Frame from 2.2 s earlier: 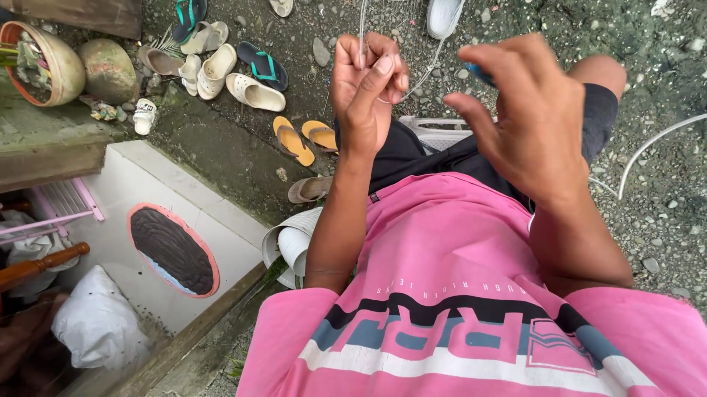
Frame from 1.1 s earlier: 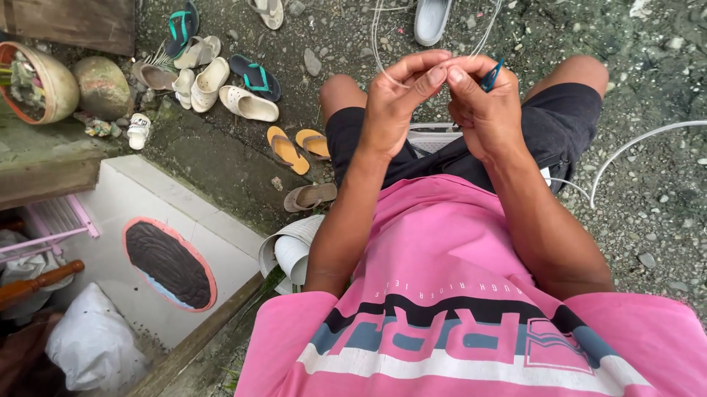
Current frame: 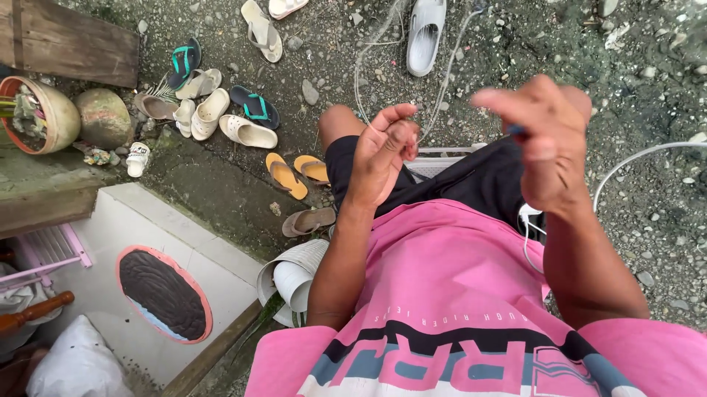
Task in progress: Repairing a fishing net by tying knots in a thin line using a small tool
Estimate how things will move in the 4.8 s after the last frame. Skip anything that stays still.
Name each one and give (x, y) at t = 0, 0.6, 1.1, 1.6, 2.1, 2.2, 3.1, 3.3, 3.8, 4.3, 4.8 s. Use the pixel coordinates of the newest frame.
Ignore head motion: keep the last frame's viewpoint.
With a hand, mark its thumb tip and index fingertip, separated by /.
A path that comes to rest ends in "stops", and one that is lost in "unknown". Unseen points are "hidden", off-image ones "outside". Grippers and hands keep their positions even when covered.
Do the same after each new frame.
blue netting needle: (516, 130) (404, 116) (408, 116) (381, 132) (469, 134) (483, 76) (441, 114) (444, 144) (457, 104) (431, 94) (408, 151)
clear fishing net with edge line: (403, 138) (364, 141) (373, 143) (360, 137) (358, 143) (363, 147) (368, 153) (369, 155) (369, 150) (362, 156) (369, 158)
left hand: (400, 127)/(412, 115) (370, 131)/(376, 136) (366, 132)/(372, 141) (360, 137)/(369, 133) (352, 114)/(364, 139) (356, 117)/(365, 140) (382, 149)/(364, 147) (380, 150)/(366, 149) (380, 130)/(370, 148) (382, 142)/(361, 151) (375, 175)/(362, 153)
right hand: (532, 140)/(487, 94) (394, 110)/(409, 106) (402, 115)/(402, 102) (358, 195)/(342, 202) (394, 185)/(379, 203) (402, 122)/(393, 131) (425, 140)/(427, 105) (427, 150)/(428, 147) (434, 124)/(413, 111) (397, 115)/(378, 113) (421, 146)/(400, 144)

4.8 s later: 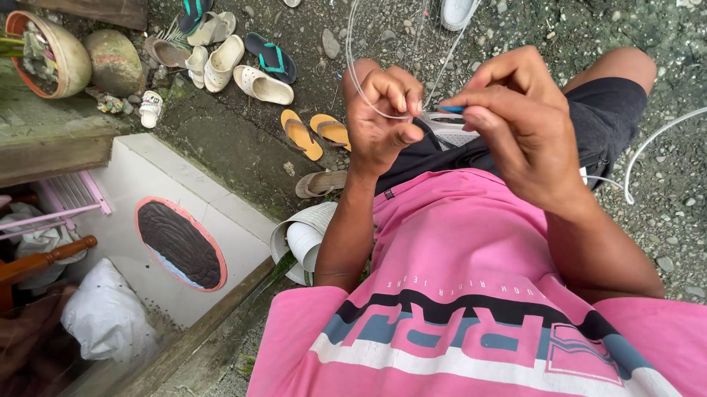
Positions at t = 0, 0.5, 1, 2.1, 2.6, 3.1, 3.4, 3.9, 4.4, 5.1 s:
blue netting needle: (455, 110) (460, 107) (466, 88) hidden (507, 96) (544, 68) (572, 59) (428, 65) (361, 68) (299, 104)
clear fishing net with edge line: (409, 117) (414, 114) (414, 81) (418, 88) (421, 107) (409, 106) (408, 104) (405, 90) (387, 85) (358, 78)
small dark-handled scissors: hidden hidden hidden hidden hidden hidden hidden hidden (460, 160) (450, 132)
left hand: (416, 136)/(400, 111) (401, 102)/(415, 109) (422, 79)/(452, 80) (431, 94)/(411, 86) (437, 71)/(421, 95) (421, 70)/(417, 98) (423, 74)/(415, 102) (441, 102)/(408, 81) (380, 63)/(398, 58) (319, 66)/(342, 79)
right hand: (473, 106)/(446, 102) (455, 89)/(453, 90) (454, 81)/(447, 53) (613, 106)/(591, 99) (462, 103)/(464, 101) (491, 79)/(468, 78) (504, 67)/(479, 64) (482, 57)/(446, 23) (539, 46)/(543, 75) (454, 103)/(438, 93)

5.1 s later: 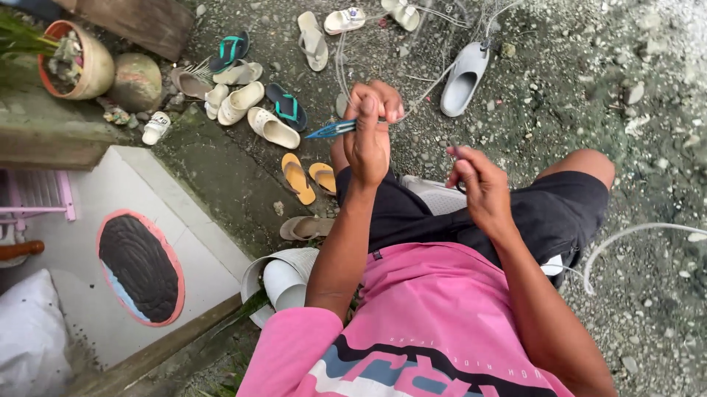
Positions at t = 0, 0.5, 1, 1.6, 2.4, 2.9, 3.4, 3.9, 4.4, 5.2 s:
blue netting needle: (342, 128) (351, 131) (376, 136) (373, 124) (368, 114) (363, 129) (373, 134) (373, 101) (396, 109) (553, 117)
clear fishing net with edge line: (398, 117) (418, 121) (440, 112) (440, 113) (418, 101) (422, 93) (426, 99) (414, 85) (406, 85) (491, 126)
small dark-handled scissors: (458, 182) (468, 132) (455, 118) (469, 108) (465, 169) (463, 93) (466, 88) hidden hidden hidden
left hand: (369, 100)/(383, 115) (396, 101)/(403, 124) (423, 107)/(421, 130) (420, 100)/(423, 120) (390, 91)/(396, 107) (382, 106)/(394, 126) (404, 113)/(410, 134) (395, 81)/(402, 94) (441, 98)/(443, 109) (462, 108)/(466, 105)
right hand: (461, 162)/(448, 152) (439, 135)/(436, 128) (450, 132)/(444, 116) (466, 123)/(455, 110) (461, 146)/(459, 145) (441, 98)/(446, 89) (454, 96)/(456, 83) (443, 180)/(437, 180) (398, 115)/(405, 99) (528, 109)/(526, 109)

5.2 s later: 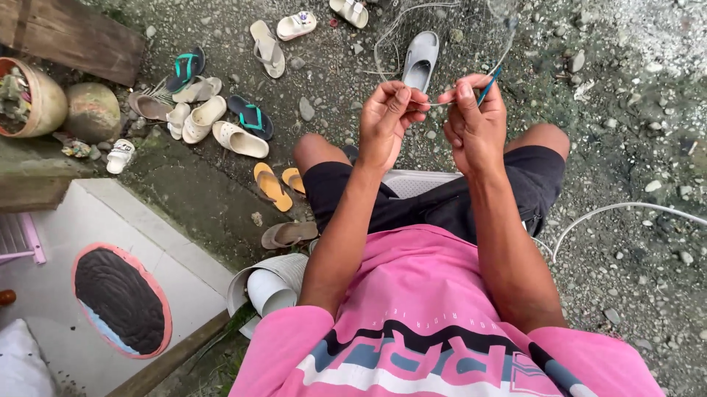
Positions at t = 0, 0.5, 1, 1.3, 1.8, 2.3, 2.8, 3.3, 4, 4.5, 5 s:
blue netting needle: (487, 88) (511, 94) (502, 105) (498, 104) (508, 106) (507, 105) (500, 107) (500, 104) (495, 106) (508, 106) (504, 106)
clear fishing net with edge line: (433, 105) (445, 104) (443, 115) (442, 121) (441, 120) (441, 126) (439, 130) (434, 117) (430, 119) (443, 116) (435, 121)
left hand: (404, 92)/(408, 88) (399, 77)/(408, 70) (437, 115)/(404, 96) (435, 123)/(406, 95) (410, 103)/(401, 95) (406, 113)/(405, 103) (407, 113)/(404, 102) (395, 102)/(397, 93) (388, 100)/(387, 93) (408, 74)/(417, 71) (404, 108)/(384, 103)
right hand: (463, 84)/(462, 84) (484, 90)/(486, 95) (468, 105)/(472, 105) (469, 107)/(473, 106) (480, 107)/(487, 107) (478, 107)/(485, 107) (473, 109)/(479, 109) (473, 108)/(480, 108) (466, 109)/(475, 110) (479, 108)/(486, 109) (474, 109)/(481, 109)

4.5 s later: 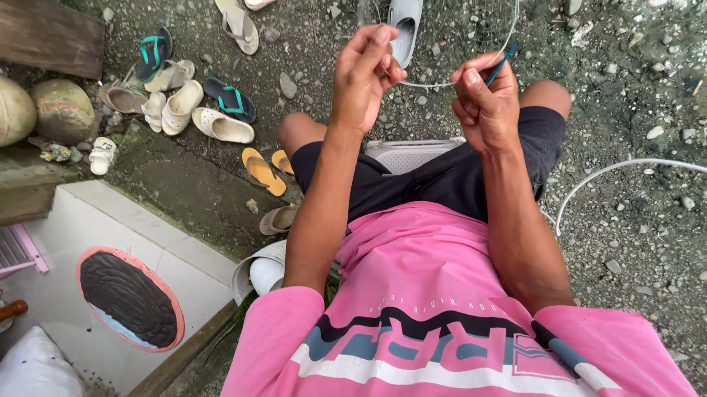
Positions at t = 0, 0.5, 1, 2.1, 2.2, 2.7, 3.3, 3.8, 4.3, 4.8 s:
blue netting needle: (499, 66) (494, 66) (498, 67) (402, 166) (402, 164) (405, 41) (437, 67) (445, 70) stops
clear fishing net with edge line: (428, 85) (420, 91) (423, 101) (336, 100) (335, 101) (352, 97) (378, 90) (381, 88) (381, 84) (393, 79)
left hand: (385, 40)/(395, 36) (384, 80)/(362, 76) (388, 96)/(377, 80) (313, 88)/(302, 82) (310, 86)/(299, 83) (320, 77)/(307, 74) (348, 76)/(331, 68) (356, 73)/(347, 67) (361, 75)/(346, 52) (377, 52)/(383, 44)
right hand: (466, 72)/(475, 72) (461, 74)/(469, 73) (466, 74)/(473, 73) (414, 175)/(412, 164) (412, 169)/(410, 165) (367, 49)/(370, 45) (397, 70)/(401, 66) (407, 72)/(409, 67) (404, 74)/(407, 71) (407, 75)/(411, 73)

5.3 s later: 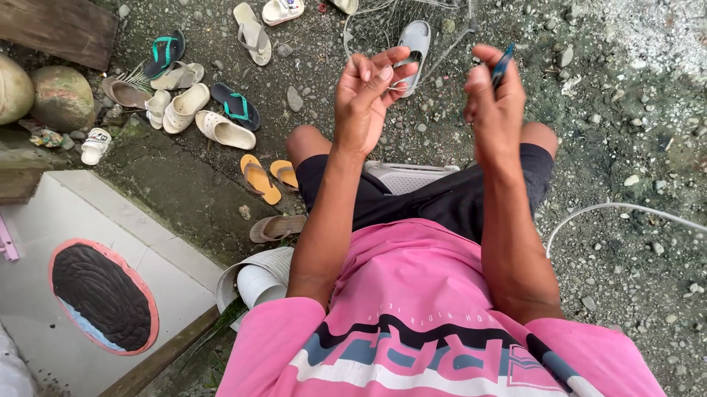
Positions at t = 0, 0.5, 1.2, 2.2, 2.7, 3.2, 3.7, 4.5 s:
blue netting needle: (500, 67) outside outside (445, 36) (450, 55) (457, 65) (466, 71) (445, 44)
clear fishing net with edge line: (400, 88) (396, 53) (380, 68) (388, 70) (386, 68) (401, 75) (417, 71) (399, 67)
left hand: (388, 74)/(366, 83) (397, 63)/(355, 57) (364, 52)/(376, 54) (371, 56)/(350, 45) (352, 44)/(358, 48) (382, 81)/(358, 81) (403, 85)/(411, 72) (396, 65)/(404, 65)
right hand: (476, 70)/(478, 52) outside outside (398, 42)/(399, 38) (405, 53)/(407, 54) (414, 63)/(417, 63) (423, 70)/(428, 70) (415, 58)/(415, 46)

